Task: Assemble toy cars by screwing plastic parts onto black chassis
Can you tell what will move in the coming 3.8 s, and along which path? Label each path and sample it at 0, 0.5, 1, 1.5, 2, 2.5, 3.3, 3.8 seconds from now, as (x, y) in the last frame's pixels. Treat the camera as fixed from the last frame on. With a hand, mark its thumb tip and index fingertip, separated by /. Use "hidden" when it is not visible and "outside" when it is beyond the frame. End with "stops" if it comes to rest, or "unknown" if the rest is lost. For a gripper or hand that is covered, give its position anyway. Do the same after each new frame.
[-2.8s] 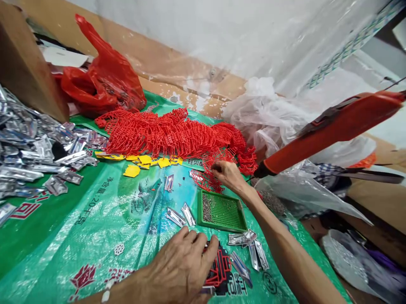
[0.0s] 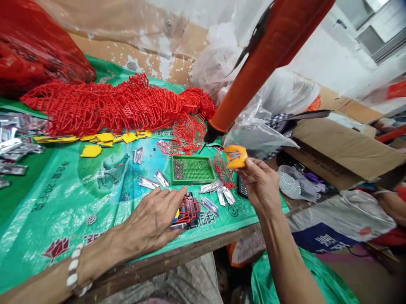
yellow car hood with blue markings: (235, 156) (194, 205) (193, 208) stops
left hand: (180, 223)/(186, 190) (182, 224)/(197, 202) (180, 224)/(195, 205) (181, 223)/(190, 194) (180, 220)/(192, 190) (181, 226)/(195, 206) stops
right hand: (246, 158)/(244, 162) (204, 208)/(206, 218) (194, 225)/(195, 203) (195, 226)/(193, 194) (192, 227)/(191, 198) (193, 227)/(193, 199) (229, 171)/(228, 164) (229, 143)/(239, 132)

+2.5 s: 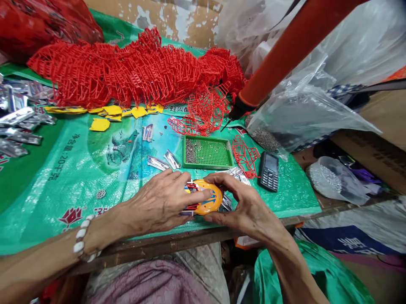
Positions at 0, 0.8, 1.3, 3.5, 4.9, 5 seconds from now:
toy car with black chassis and red cage: (190, 198) (188, 198) (187, 196) (188, 200) (164, 181) (165, 178)
yellow car hood with blue markings: (207, 197) (206, 198) (206, 198) (205, 198) (172, 167) (169, 158)
orange electric screwdriver: (295, 42) (295, 42) (295, 42) hidden (337, 20) (330, 31)
left hand: (190, 211)/(207, 194) (190, 210)/(207, 195) (191, 208)/(205, 195) (200, 209)/(203, 185) (171, 192)/(179, 161) (163, 175)/(177, 158)
right hand: (203, 215)/(205, 187) (258, 158)/(255, 150) (267, 119)/(283, 104) unknown

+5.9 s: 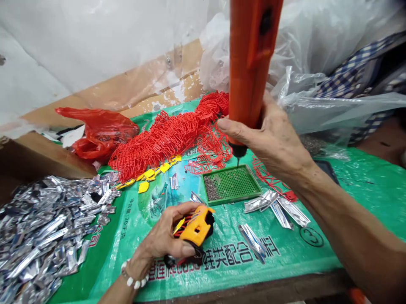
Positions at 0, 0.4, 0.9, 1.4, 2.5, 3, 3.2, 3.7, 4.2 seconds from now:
toy car with black chassis and red cage: (187, 236) (213, 253) (216, 256) (217, 257) (215, 255) (214, 252) (217, 254) (209, 242) (210, 243)
yellow car hood with blue markings: (197, 225) (231, 249) (231, 249) (231, 250) (234, 250) (234, 249) (236, 252) (227, 237) (228, 238)
orange electric screwdriver: (251, 55) (232, 97) (232, 97) (232, 97) (232, 97) (205, 51) (200, 60) (242, 79) (239, 88)
left hand: (198, 256)/(206, 214) (216, 253)/(227, 229) (230, 269)/(226, 227) (246, 297)/(227, 227) (231, 260)/(231, 231) (229, 259)/(232, 229) (233, 266)/(232, 234) (223, 247)/(222, 223) (226, 251)/(223, 228)
right hand: (217, 122)/(232, 94) (246, 230)/(247, 235) (237, 249)/(247, 260) (235, 251)/(246, 260) (247, 186)/(257, 185) (187, 99)/(201, 78) (177, 105)/(188, 85) (196, 129)/(208, 111) (196, 136)/(207, 115)

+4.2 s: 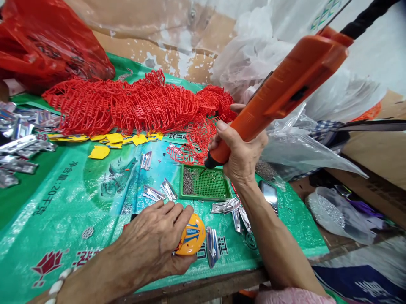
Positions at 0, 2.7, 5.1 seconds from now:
orange electric screwdriver: (279, 95) (309, 109) hidden
right hand: (217, 121)/(233, 103) (242, 121)/(250, 139) unknown

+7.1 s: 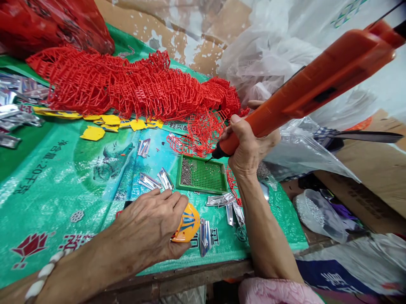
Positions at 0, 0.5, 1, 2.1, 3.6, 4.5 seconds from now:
orange electric screwdriver: (304, 89) (305, 89) (306, 89) (307, 90) (331, 130) (342, 207)
left hand: (178, 231)/(181, 216) (180, 229)/(180, 215) (180, 229)/(181, 215) (178, 228)/(179, 215) (184, 233)/(178, 212) (186, 235)/(177, 214)
right hand: (233, 113)/(249, 109) (232, 114)/(251, 107) (233, 115)/(248, 108) (233, 117)/(252, 103) (326, 118)/(329, 102) unknown

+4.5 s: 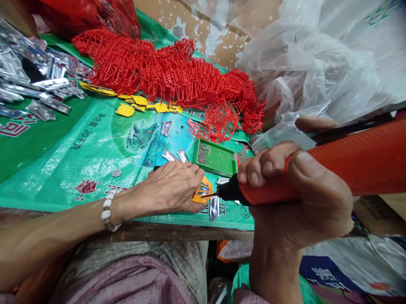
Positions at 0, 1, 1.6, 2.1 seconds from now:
toy car with black chassis and red cage: (185, 191) (186, 182) (184, 175) (195, 177)
yellow car hood with blue markings: (203, 191) (202, 182) (207, 149) (211, 148)
orange electric screwdriver: (343, 165) outside (398, 29) (398, 29)
left hand: (201, 201)/(194, 184) (199, 197)/(198, 173) (213, 151)/(205, 160) (217, 153)/(209, 157)
right hand: (285, 153)/(314, 147) (347, 120)/(397, 100) (192, 169)/(183, 182) (210, 165)/(215, 190)

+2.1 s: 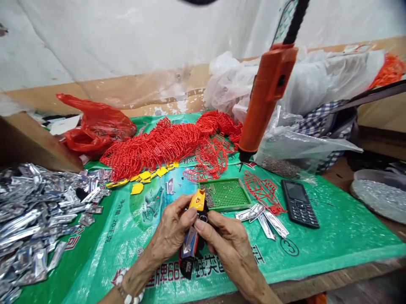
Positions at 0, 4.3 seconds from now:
left hand: (200, 207)/(206, 205) (140, 228)/(147, 211)

